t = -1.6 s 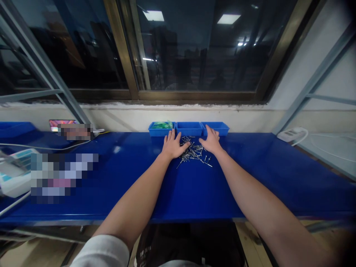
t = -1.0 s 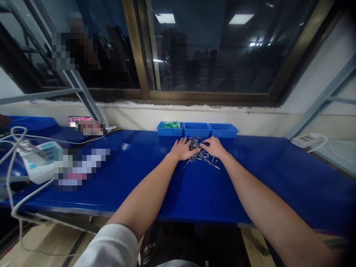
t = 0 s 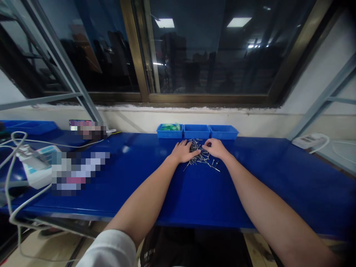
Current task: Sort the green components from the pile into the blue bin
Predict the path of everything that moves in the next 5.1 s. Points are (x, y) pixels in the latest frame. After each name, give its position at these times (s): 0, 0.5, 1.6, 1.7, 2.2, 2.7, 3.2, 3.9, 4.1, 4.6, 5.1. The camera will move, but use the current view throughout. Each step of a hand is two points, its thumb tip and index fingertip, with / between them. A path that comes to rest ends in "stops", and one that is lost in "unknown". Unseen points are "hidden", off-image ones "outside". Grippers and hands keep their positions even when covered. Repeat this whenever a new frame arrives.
left hand: (200, 151)/(192, 142) (201, 150)/(193, 141) (195, 144)/(195, 145) (195, 144)/(195, 145) (194, 142)/(193, 139) (193, 143)/(192, 139) (198, 150)/(192, 140) unknown
right hand: (203, 146)/(204, 147) (202, 147)/(203, 149) (199, 143)/(200, 142) (199, 143)/(200, 141) (204, 138)/(205, 137) (210, 136)/(215, 128) (201, 146)/(203, 142) (198, 149)/(199, 150) (198, 148)/(199, 150) (197, 142)/(196, 144) (197, 142)/(197, 141)

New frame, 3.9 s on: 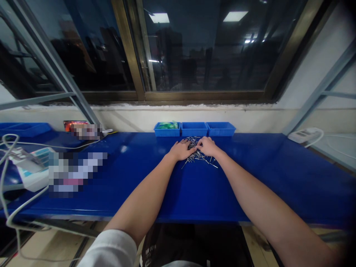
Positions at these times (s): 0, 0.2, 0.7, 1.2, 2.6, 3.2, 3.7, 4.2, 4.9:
right hand: (196, 146)/(197, 148) (196, 145)/(197, 148) (195, 139)/(194, 141) (194, 139)/(195, 139) (199, 143)/(199, 130) (201, 143)/(204, 128) (201, 138)/(207, 126) (199, 138)/(203, 128) (194, 145)/(196, 144)

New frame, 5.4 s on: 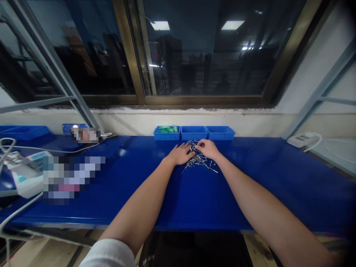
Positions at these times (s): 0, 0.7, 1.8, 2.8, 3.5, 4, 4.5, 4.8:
left hand: (196, 153)/(193, 146) (195, 147)/(197, 145) (192, 145)/(192, 141) (193, 147)/(188, 143) (198, 154)/(192, 146) (198, 154)/(192, 146) (194, 146)/(194, 147) (192, 145)/(192, 147)
right hand: (196, 146)/(197, 147) (195, 144)/(195, 141) (197, 143)/(196, 141) (201, 143)/(200, 136) (197, 147)/(198, 149) (197, 149)/(198, 151) (197, 141)/(197, 145) (195, 144)/(196, 143)

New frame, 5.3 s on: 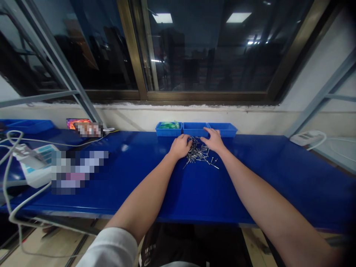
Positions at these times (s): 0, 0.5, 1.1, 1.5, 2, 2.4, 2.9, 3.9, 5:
left hand: (191, 141)/(191, 137) (192, 143)/(191, 140) (198, 150)/(191, 140) (198, 149)/(191, 141) (197, 149)/(191, 142) (197, 149)/(192, 142) (193, 143)/(194, 139) (193, 140)/(192, 144) (197, 146)/(192, 139)
right hand: (202, 137)/(203, 128) (197, 141)/(203, 128) (196, 145)/(198, 141) (196, 145)/(195, 144) (197, 145)/(197, 145) (198, 145)/(198, 146) (197, 140)/(197, 142) (198, 141)/(199, 139) (207, 138)/(212, 127)

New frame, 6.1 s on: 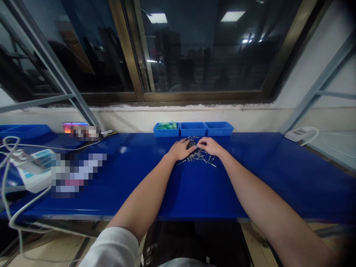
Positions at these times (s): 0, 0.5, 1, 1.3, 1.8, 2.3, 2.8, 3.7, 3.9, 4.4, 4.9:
left hand: (195, 147)/(191, 141) (193, 141)/(191, 146) (192, 141)/(192, 142) (191, 143)/(189, 136) (191, 143)/(189, 137) (194, 146)/(190, 140) (194, 147)/(193, 144) (193, 145)/(192, 140) (193, 144)/(194, 141) (191, 140)/(191, 143) (190, 140)/(190, 144)
right hand: (197, 145)/(197, 146) (198, 135)/(201, 145) (198, 138)/(198, 137) (204, 138)/(203, 131) (205, 139)/(209, 127) (202, 139)/(204, 129) (195, 145)/(196, 145) (197, 144)/(200, 146) (197, 142)/(199, 144) (196, 138)/(199, 146) (195, 138)/(196, 140)

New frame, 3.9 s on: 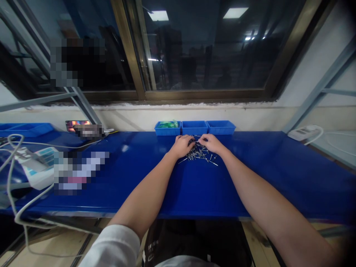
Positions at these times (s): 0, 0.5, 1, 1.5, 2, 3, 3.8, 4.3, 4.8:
left hand: (194, 143)/(195, 140) (192, 139)/(192, 142) (192, 138)/(191, 143) (190, 139)/(189, 134) (194, 143)/(190, 137) (195, 144)/(192, 136) (191, 139)/(192, 139) (193, 140)/(191, 135) (192, 142)/(190, 136)
right hand: (199, 140)/(200, 143) (197, 137)/(200, 145) (196, 137)/(197, 139) (208, 135)/(211, 125) (207, 135)/(209, 126) (202, 136)/(201, 140) (196, 137)/(197, 137) (202, 134)/(201, 133) (210, 133)/(212, 125)

